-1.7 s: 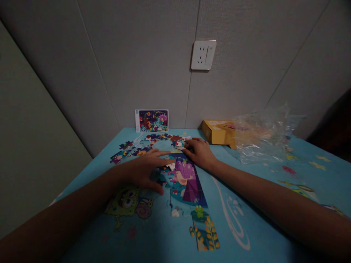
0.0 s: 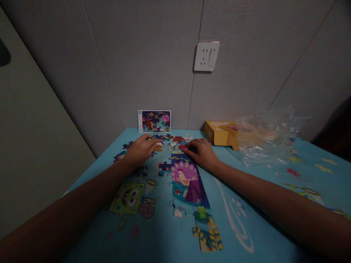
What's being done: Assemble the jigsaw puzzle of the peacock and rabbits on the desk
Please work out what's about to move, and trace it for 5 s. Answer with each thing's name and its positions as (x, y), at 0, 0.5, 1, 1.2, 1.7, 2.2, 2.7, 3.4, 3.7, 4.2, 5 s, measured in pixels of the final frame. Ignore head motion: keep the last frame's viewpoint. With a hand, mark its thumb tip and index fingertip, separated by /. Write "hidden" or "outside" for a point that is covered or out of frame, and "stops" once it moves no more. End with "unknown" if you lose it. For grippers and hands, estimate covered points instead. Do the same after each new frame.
dark puzzle piece with red patch: (183, 148) (184, 148) (184, 147) (181, 145) (189, 151) (191, 151) (189, 150) (179, 154) (177, 155) (161, 143) hidden
dark blue edge puzzle piece: hidden hidden hidden hidden hidden hidden hidden hidden hidden (196, 146) (189, 154)
left hand: (158, 143)/(161, 141) (163, 156)/(162, 150) (163, 157)/(163, 143) (168, 169)/(173, 143) (163, 158)/(161, 144) (165, 160)/(162, 145) (168, 163)/(172, 141) (173, 174)/(178, 152) (171, 171)/(175, 158) (163, 149)/(161, 146) (171, 171)/(186, 157)
right hand: (184, 150)/(186, 148) (185, 150)/(188, 150) (184, 148)/(190, 150) (183, 150)/(187, 152) (187, 153)/(186, 150) (186, 154)/(186, 148) (185, 154)/(186, 148) (186, 155)/(184, 155) (195, 147)/(196, 139) (195, 148)/(194, 141) (189, 145)/(189, 147)

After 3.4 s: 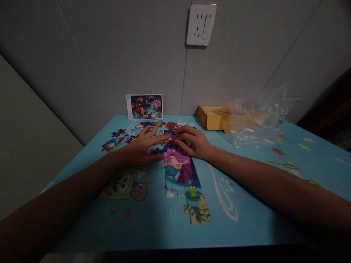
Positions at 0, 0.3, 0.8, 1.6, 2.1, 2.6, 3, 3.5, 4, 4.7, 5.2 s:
dark puzzle piece with red patch: (171, 139) (169, 141) (152, 129) hidden hidden hidden hidden hidden hidden hidden hidden
dark blue edge puzzle piece: hidden hidden (189, 131) (180, 138) (184, 137) (182, 139) (175, 135) (179, 130) (172, 132) hidden hidden
left hand: (165, 159)/(170, 137) (163, 156)/(168, 143) (154, 135)/(152, 133) (163, 156)/(178, 142) (149, 134)/(152, 125) (157, 146)/(164, 134) (160, 148)/(170, 138) (149, 138)/(146, 132) (158, 151)/(171, 136) (149, 138)/(147, 131) (150, 143)/(160, 130)
right hand: (177, 139)/(176, 140) (187, 132)/(189, 124) (188, 133)/(186, 126) (181, 130)/(181, 131) (183, 127)/(183, 128) (180, 130)/(181, 130) (182, 127)/(184, 127) (182, 125)/(183, 126) (177, 133)/(177, 131) (170, 131)/(166, 126) (168, 135)/(163, 126)

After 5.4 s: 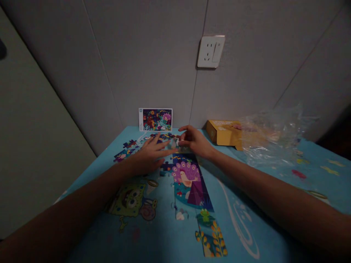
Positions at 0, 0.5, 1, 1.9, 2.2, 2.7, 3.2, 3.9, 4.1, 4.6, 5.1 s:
rabbit body puzzle piece, white and teal: (179, 144) (186, 163) (194, 179) (185, 208) (185, 211) (183, 214) (184, 215) stops
left hand: (163, 158)/(176, 151) (175, 175)/(192, 170) (172, 226)/(190, 169) (173, 210)/(189, 175) (172, 214)/(191, 175) (172, 217)/(191, 174) (174, 221)/(191, 179) stops
right hand: (179, 144)/(178, 134) (193, 164)/(192, 168) (199, 173)/(200, 174) (189, 199)/(183, 194) (188, 203)/(181, 198) (186, 206)/(182, 204) (184, 207)/(181, 205) (185, 210)/(180, 206) stops

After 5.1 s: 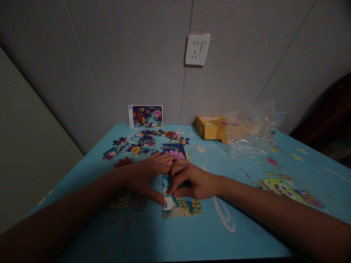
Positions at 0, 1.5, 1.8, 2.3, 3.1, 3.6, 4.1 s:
left hand: (163, 210)/(179, 173) (168, 204)/(181, 173) (168, 209)/(182, 169) (167, 212)/(180, 171) (171, 208)/(183, 163) (172, 210)/(183, 164) (173, 214)/(182, 169)
right hand: (172, 199)/(169, 196) (173, 198)/(177, 197) (176, 195)/(179, 197) (174, 197)/(176, 197) (183, 194)/(171, 189) (176, 200)/(172, 193) (185, 189)/(172, 186)

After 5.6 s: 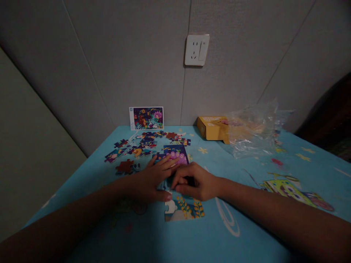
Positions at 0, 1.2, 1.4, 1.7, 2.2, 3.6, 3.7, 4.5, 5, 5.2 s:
assembled peacock puzzle section: (180, 178) (180, 178) (180, 178) (180, 178) (180, 178) (187, 178) (185, 178) (183, 180) stops
left hand: (173, 204)/(182, 171) (158, 163)/(162, 158) (158, 163)/(161, 157) (158, 164)/(162, 157) (156, 164)/(159, 154) (163, 168)/(165, 160) (162, 166)/(164, 159) (150, 146)/(145, 140) (144, 137)/(140, 134) (146, 139)/(143, 134)
right hand: (176, 195)/(176, 194) (171, 220)/(171, 222) (174, 221)/(174, 226) (176, 194)/(191, 203) (168, 200)/(182, 205) (188, 143)/(195, 144) (188, 142)/(190, 141) (180, 157)/(178, 148) stops

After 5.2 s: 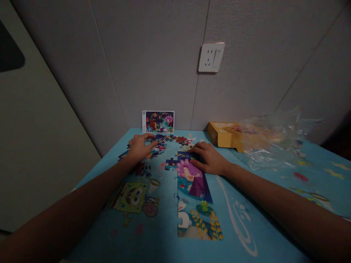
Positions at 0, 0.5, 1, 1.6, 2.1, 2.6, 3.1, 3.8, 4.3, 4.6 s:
rabbit head puzzle piece, white and purple: hidden hidden (154, 136) (180, 165) (184, 164) (182, 168) (180, 169) (180, 180) (171, 209) (171, 214)
left hand: (157, 142)/(154, 137) (157, 149)/(156, 140) (154, 139)/(153, 135) (176, 167)/(183, 160) (178, 174)/(177, 170) (175, 179)/(173, 175) (173, 180)/(171, 177) (173, 191)/(169, 183) (173, 206)/(174, 198) (165, 216)/(174, 203)
right hand: (190, 161)/(188, 153) (190, 161)/(189, 154) (189, 159)/(187, 149) (180, 166)/(185, 166) (184, 158)/(190, 167) (182, 161)/(191, 169) (181, 164)/(189, 171) (180, 181)/(187, 184) (177, 207)/(183, 209) (177, 211)/(180, 210)

